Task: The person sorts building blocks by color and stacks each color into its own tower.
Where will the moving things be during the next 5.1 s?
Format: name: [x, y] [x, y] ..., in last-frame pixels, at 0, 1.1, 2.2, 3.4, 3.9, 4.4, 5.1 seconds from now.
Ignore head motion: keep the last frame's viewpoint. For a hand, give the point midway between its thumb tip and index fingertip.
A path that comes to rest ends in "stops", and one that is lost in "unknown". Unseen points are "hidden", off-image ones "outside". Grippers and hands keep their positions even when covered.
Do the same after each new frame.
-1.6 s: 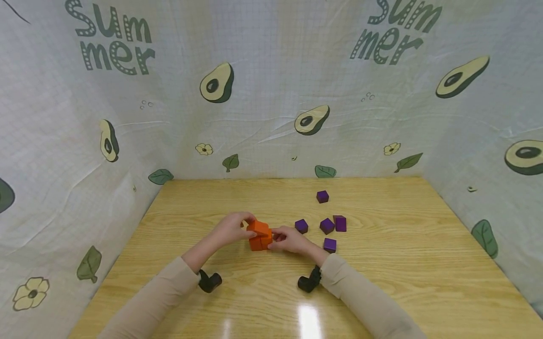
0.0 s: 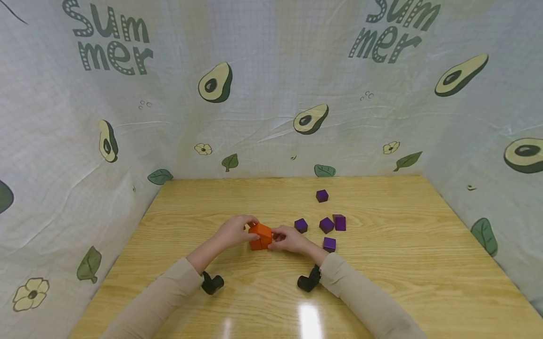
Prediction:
purple cube: [329, 245] [329, 245] [329, 245] [329, 245] [330, 244] [328, 244] [315, 245]
right hand: [268, 244] [268, 242] [297, 230] [337, 240] [335, 247] [331, 248] [319, 249]

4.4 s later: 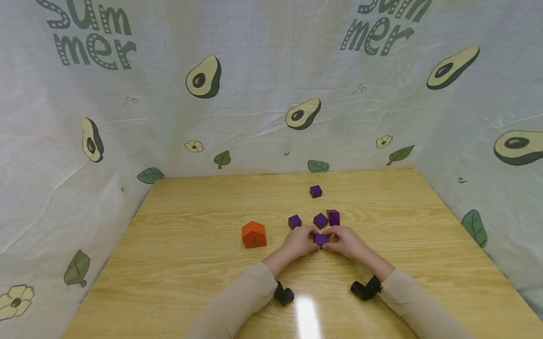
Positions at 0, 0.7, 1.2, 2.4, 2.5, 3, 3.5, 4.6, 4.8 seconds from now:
purple cube: [322, 240] [309, 241] stops
purple cube: [294, 221] [294, 221] [294, 221] [294, 221] [294, 221] [293, 222] [300, 220] [319, 236] [319, 242]
left hand: [323, 245] [312, 247] [308, 248] stops
right hand: [325, 244] [313, 245] [311, 245] [297, 221] [298, 221] [298, 222] [303, 221] [323, 238] [323, 244]

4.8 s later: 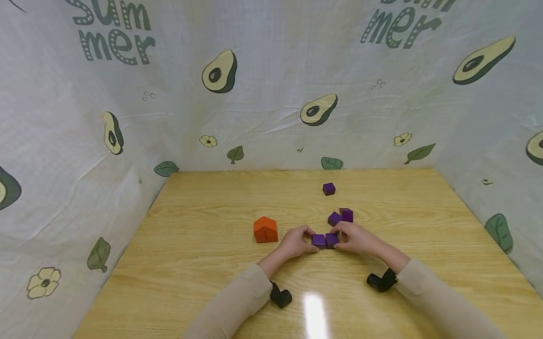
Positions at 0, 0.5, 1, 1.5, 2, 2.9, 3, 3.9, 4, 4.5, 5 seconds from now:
purple cube: [334, 218] [334, 218] [334, 218] [334, 218] [334, 218] [335, 219] [334, 219] [331, 221] [331, 222] [327, 228] [322, 234]
right hand: [336, 243] [334, 245] [335, 245] [334, 244] [343, 228] [340, 222] [339, 222] [337, 223] [336, 223] [333, 229] [328, 237]

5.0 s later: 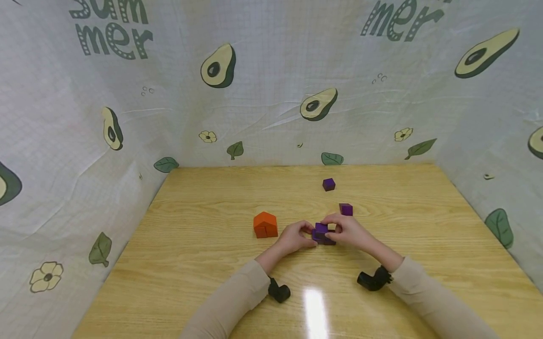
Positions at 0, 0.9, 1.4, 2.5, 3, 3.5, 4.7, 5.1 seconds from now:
right hand: [327, 232] [325, 233] [325, 234] [325, 234] [325, 234] [329, 229] [336, 181] [334, 183]

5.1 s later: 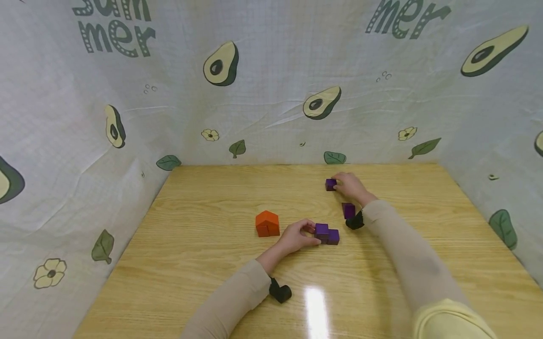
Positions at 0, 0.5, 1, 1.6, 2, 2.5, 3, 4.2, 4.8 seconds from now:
purple cube: [331, 185] [332, 185] [334, 193] [335, 214] [335, 226] [335, 230] stops
right hand: [336, 182] [337, 184] [338, 192] [341, 215] [341, 228] [341, 232] [340, 233] [341, 230] [358, 207]

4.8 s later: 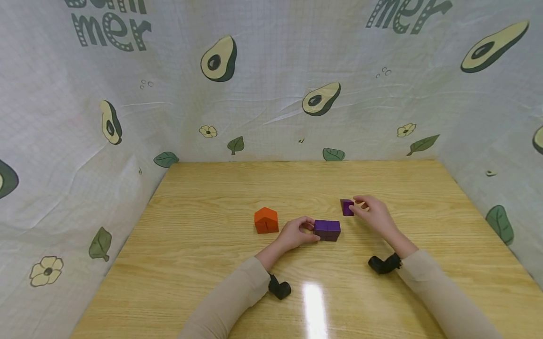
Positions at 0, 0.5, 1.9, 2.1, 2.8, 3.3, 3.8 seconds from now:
purple triangular block: [347, 207] [347, 207] [344, 205] [338, 209] [327, 216] [325, 221] [325, 224]
right hand: [356, 204] [350, 204] [349, 206] [344, 209] [333, 218] [330, 222] [330, 225]

